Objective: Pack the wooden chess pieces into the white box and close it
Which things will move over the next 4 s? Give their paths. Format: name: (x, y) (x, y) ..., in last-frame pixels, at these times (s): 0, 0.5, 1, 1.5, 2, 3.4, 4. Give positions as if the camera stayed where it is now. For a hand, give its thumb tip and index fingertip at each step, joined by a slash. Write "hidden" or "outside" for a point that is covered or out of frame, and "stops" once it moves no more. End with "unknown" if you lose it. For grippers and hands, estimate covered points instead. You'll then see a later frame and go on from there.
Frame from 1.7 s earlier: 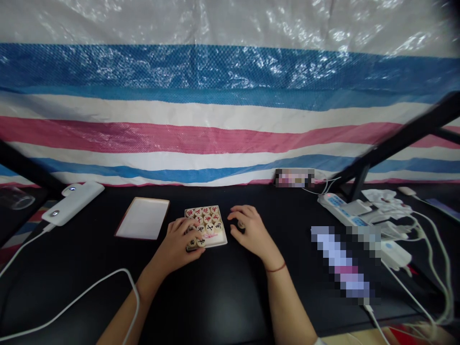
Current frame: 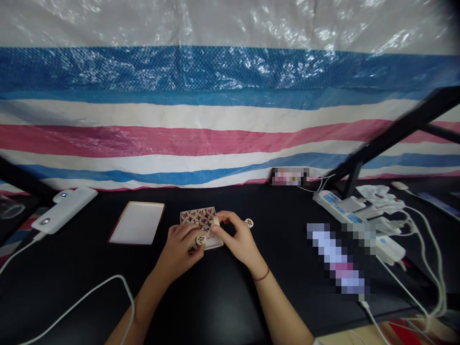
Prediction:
round wooden chess piece: (215, 222) (216, 223) (212, 237) (213, 238) (212, 238) hidden hidden
left hand: (200, 241)/(205, 236) (207, 245)/(212, 240) (204, 249)/(204, 237) (202, 248)/(206, 238) (202, 248)/(208, 238) (214, 239)/(213, 239) (205, 235)/(207, 235)
right hand: (214, 227)/(215, 217) (215, 227)/(215, 219) (209, 246)/(214, 240) (218, 241)/(212, 244) (215, 239)/(209, 242) (231, 221)/(225, 222) (252, 218)/(247, 215)

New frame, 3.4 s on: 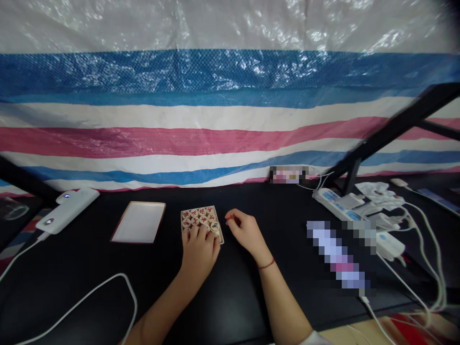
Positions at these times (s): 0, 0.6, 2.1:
stack of round wooden chess pieces: hidden (247, 221) (221, 236)
left hand: (215, 237)/(213, 237) (205, 233)/(207, 234) (216, 245)/(213, 231)
right hand: (231, 219)/(225, 220) (252, 216)/(247, 213) (219, 243)/(213, 237)

